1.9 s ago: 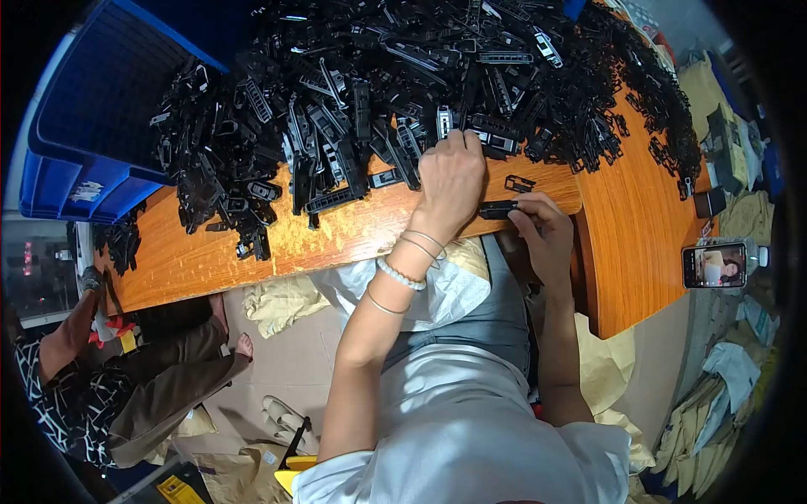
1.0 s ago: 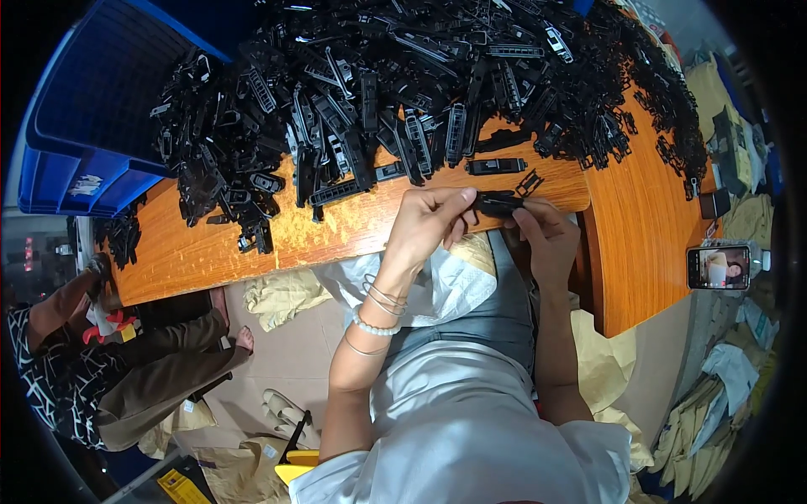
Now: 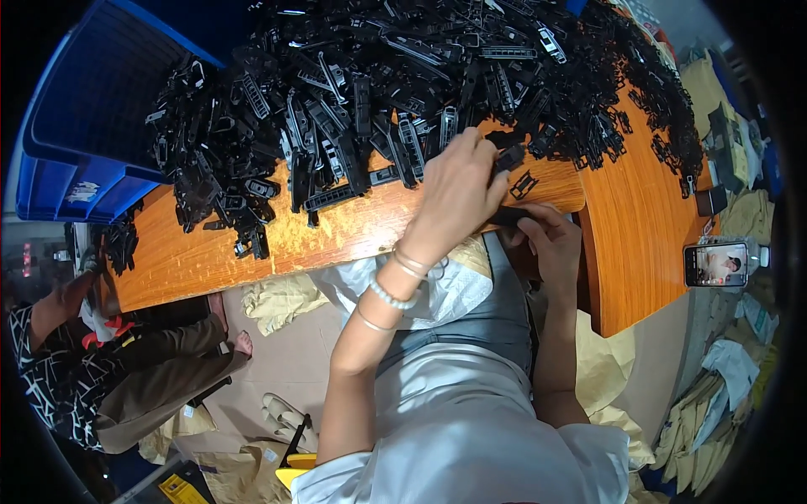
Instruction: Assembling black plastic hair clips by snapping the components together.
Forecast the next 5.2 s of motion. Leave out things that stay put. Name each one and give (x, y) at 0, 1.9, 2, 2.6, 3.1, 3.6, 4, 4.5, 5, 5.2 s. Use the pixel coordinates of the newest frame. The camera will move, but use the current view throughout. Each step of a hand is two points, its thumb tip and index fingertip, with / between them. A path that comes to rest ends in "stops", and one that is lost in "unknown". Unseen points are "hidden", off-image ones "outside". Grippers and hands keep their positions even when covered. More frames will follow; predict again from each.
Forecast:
small black clip frame: (523, 185) (523, 185) (523, 185) (523, 185) (523, 185) (523, 185) (521, 185) (457, 242) hidden hidden
black hair clip body: hidden hidden hidden hidden hidden (238, 169) (381, 217) (447, 237) (460, 238) (473, 219)
left hand: (499, 171)/(490, 159) (263, 203)/(263, 181) (263, 200)/(264, 178) (254, 188)/(253, 179) (251, 175)/(246, 153) (248, 168)/(232, 155) (367, 214)/(375, 192) (434, 249)/(439, 221) (437, 256)/(443, 234) (390, 227)/(388, 219)
right hand: (520, 221)/(518, 206) (450, 268)/(437, 260) (449, 271)/(436, 263) (455, 271)/(444, 266) (452, 270)/(441, 265) (480, 236)/(471, 230) (536, 189)/(531, 179) (459, 255)/(458, 244) (469, 244)/(460, 241) (490, 225)/(481, 219)

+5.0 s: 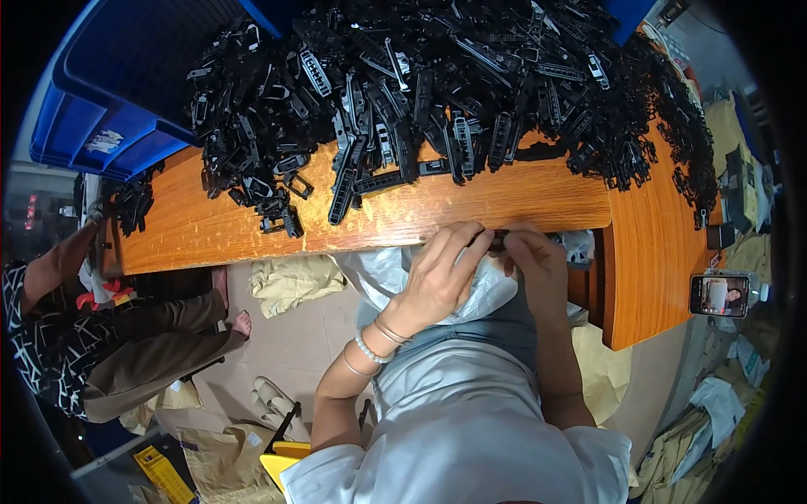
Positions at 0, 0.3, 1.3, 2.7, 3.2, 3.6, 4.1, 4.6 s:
black hair clip body: (497, 238) (508, 223) (462, 217) (445, 235) (439, 240) (435, 254) (437, 262) (431, 261)
black clip lever plate: hidden hidden (367, 177) (440, 233) (435, 239) (433, 254) (436, 262) (429, 261)
long black clip cover: hidden hidden hidden hidden (414, 213) (434, 235) (435, 252) (428, 251)
left hand: (472, 254)/(484, 231) (432, 219)/(432, 210) (379, 178)/(362, 164) (413, 212)/(408, 204) (408, 223)/(411, 207) (436, 266)/(435, 234) (439, 282)/(440, 249) (419, 267)/(420, 237)
right hand: (504, 245)/(496, 241) (523, 230)/(515, 224) (474, 232)/(475, 224) (464, 241)/(458, 227) (459, 246)/(459, 227) (460, 247)/(460, 218) (463, 263)/(450, 239) (457, 261)/(449, 238)

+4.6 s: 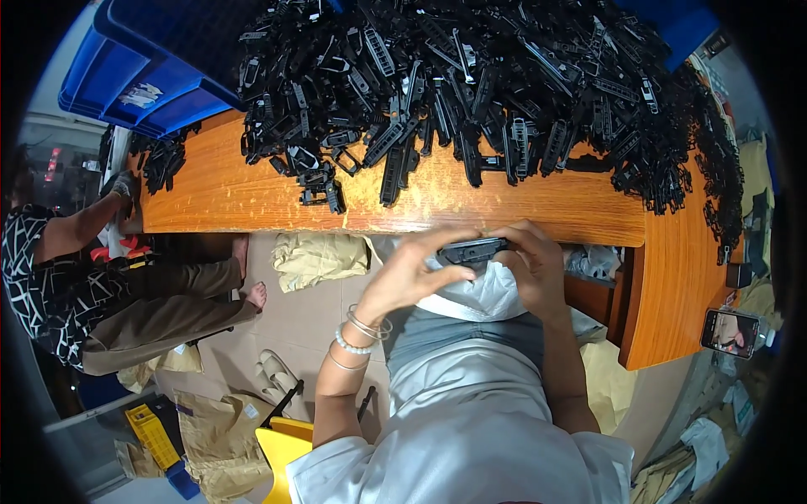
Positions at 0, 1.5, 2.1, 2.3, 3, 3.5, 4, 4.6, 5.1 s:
black hair clip body: hidden (523, 229) (519, 230) (533, 228) (569, 224) (555, 217) (539, 222) (525, 224) (510, 230)
small black clip frame: hidden (553, 233) (530, 233) hidden hidden hidden hidden hidden hidden
black clip lever plate: hidden hidden hidden hidden hidden (540, 122) (512, 207) (516, 209) (505, 227)
left hand: (461, 259)/(466, 229) (510, 216)/(526, 205) (519, 250)/(525, 216) (528, 255)/(543, 225) (524, 95)/(526, 82) (532, 133)/(529, 110) (514, 214)/(519, 205) (497, 205)/(498, 231) (521, 239)/(512, 243)
right hand: (498, 258)/(494, 235) (569, 240)/(569, 235) (535, 252)/(536, 244) (542, 248)/(540, 242) (580, 234)/(579, 226) (568, 226)/(569, 217) (556, 232)/(558, 220) (542, 235)/(541, 227) (530, 239)/(533, 227)

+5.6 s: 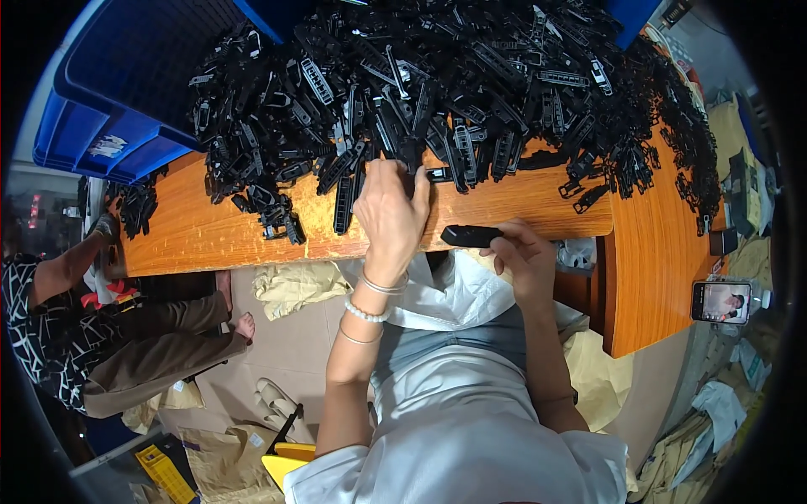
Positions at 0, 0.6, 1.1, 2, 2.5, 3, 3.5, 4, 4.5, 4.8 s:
black hair clip body: (473, 237) (459, 255) (454, 268) hidden hidden hidden hidden hidden hidden hidden
black clip lever plate: (469, 236) (456, 255) (452, 268) hidden hidden hidden hidden hidden hidden hidden
long black clip cover: (411, 164) (455, 238) (452, 260) hidden hidden hidden hidden hidden hidden hidden
black hair clip body: hidden hidden hidden hidden (369, 205) (453, 233) (463, 245) (514, 235) (513, 224) (515, 213)
small black clip frame: (571, 189) (571, 189) (571, 189) (571, 189) (570, 194) (511, 225) (472, 245) hidden hidden hidden
left hand: (422, 171)/(398, 172) (460, 263)/(464, 229) (462, 283)/(466, 250) (302, 178)/(294, 178) (377, 216)/(366, 191) (453, 247)/(454, 208) (460, 264)/(465, 227) (481, 212)/(490, 203) (458, 104)/(452, 95) (453, 174)/(442, 156)
right hand: (496, 242)/(492, 229) (483, 259)/(484, 241) (481, 266)/(475, 241) (496, 257)/(492, 252) (565, 196)/(575, 189) (509, 243)/(513, 238) (480, 264)/(484, 256) (511, 250)/(514, 235) (524, 238)/(527, 227) (532, 224)/(530, 211)

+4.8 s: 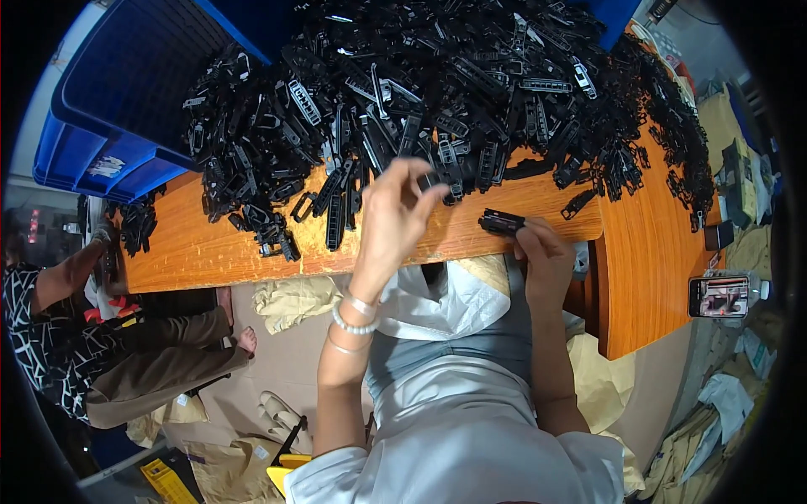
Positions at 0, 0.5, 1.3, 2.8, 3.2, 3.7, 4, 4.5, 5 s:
black hair clip body: (502, 223) (481, 235) (486, 231) (463, 247) (441, 277) hidden hidden hidden hidden
black clip lever plate: (429, 184) (466, 230) (478, 226) (460, 247) (438, 278) hidden hidden hidden hidden
long black clip cover: hidden hidden hidden (460, 239) (440, 272) hidden hidden hidden hidden
black hair clip body: hidden hidden hidden hidden hidden hidden (362, 205) (477, 244) (496, 234)
small black clip frame: (579, 203) (579, 203) (579, 203) (579, 203) (579, 203) (579, 203) (536, 208) (513, 201) (545, 207)
left hand: (438, 189)/(426, 171) (456, 244)/(450, 222) (497, 237)/(492, 244) (453, 264)/(453, 228) (337, 220)/(337, 211) (303, 204)/(294, 204) (375, 214)/(350, 192) (478, 260)/(481, 229) (501, 253)/(501, 227)
right hand: (518, 233)/(516, 220) (508, 231)/(500, 229) (504, 243)/(504, 228) (490, 254)/(482, 224) (469, 276)/(456, 262) (594, 210)/(594, 196) (560, 206)/(560, 190) (532, 211)/(536, 204) (557, 207)/(556, 206)

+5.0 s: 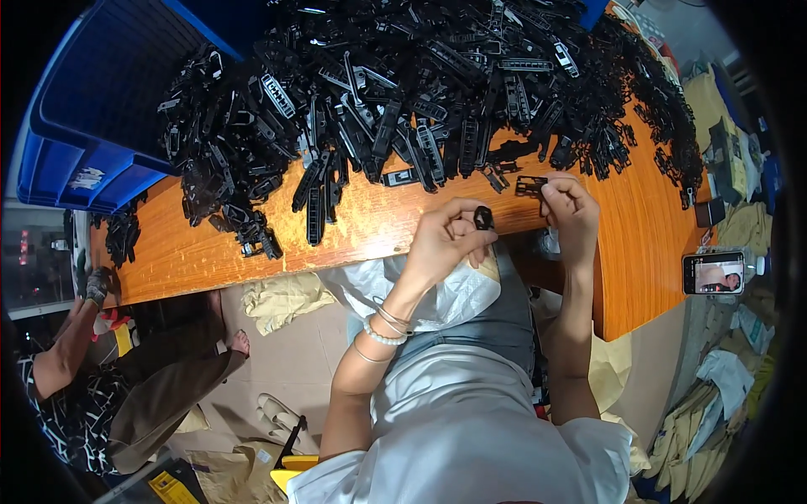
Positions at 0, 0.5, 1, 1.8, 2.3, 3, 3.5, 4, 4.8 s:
black hair clip body: (483, 218) (468, 236) (453, 237) (473, 243) (518, 227) (475, 205) (467, 215) (454, 230) (443, 244)
small black clip frame: (532, 188) (499, 235) (541, 183) (481, 247) hidden hidden hidden hidden hidden
black clip lever plate: hidden hidden hidden hidden hidden (453, 184) (463, 204) (446, 226) (439, 245)
left hand: (490, 237)/(488, 211) (454, 224)/(482, 221) (441, 223)/(463, 212) (474, 260)/(470, 223) (461, 147)/(449, 145) (425, 177)/(428, 176) (439, 195)/(449, 223) (461, 227)/(457, 243) (417, 225)/(425, 217)
right hand: (545, 188)/(544, 186) (518, 243)/(520, 239) (552, 194)/(557, 189) (486, 263)/(488, 245) (531, 244)/(531, 230) (490, 211)/(488, 201) (484, 219)/(483, 214) (474, 239)/(474, 222) (463, 251)/(463, 230)

